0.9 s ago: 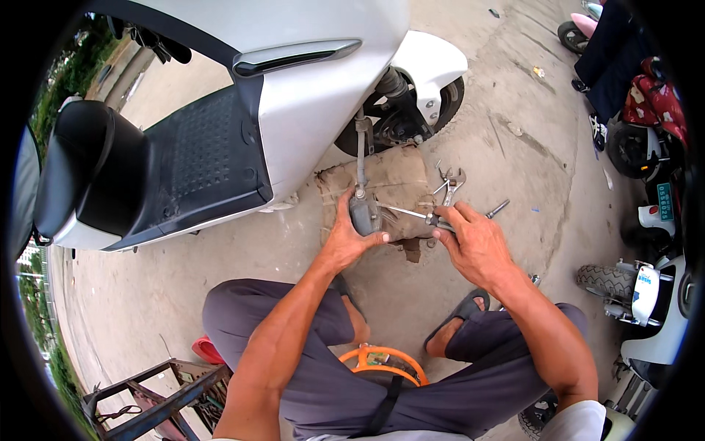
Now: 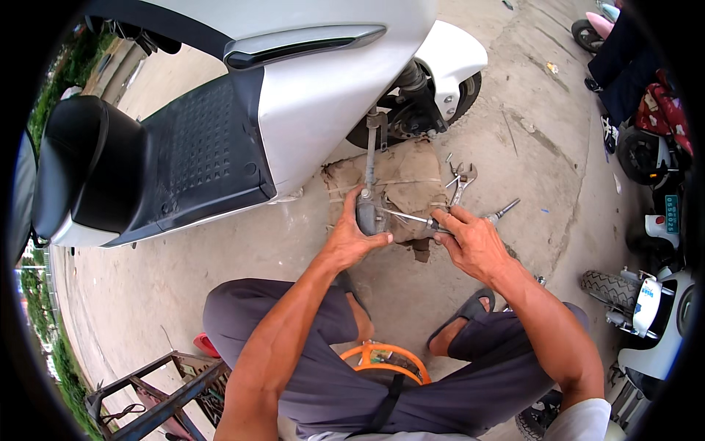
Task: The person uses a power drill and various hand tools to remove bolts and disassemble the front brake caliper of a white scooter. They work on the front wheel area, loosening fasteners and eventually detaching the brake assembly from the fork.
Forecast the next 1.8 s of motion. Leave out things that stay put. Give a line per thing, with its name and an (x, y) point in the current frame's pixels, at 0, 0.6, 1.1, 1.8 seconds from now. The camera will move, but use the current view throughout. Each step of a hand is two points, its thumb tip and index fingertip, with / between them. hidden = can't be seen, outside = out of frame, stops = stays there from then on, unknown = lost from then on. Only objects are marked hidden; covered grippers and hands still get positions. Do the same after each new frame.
screwdriver with dark handle: (423, 220) (423, 216) (422, 212) (422, 202)
right hand: (442, 238)/(438, 216) (445, 233)/(439, 210) (445, 231)/(438, 207) (439, 213)/(435, 193)

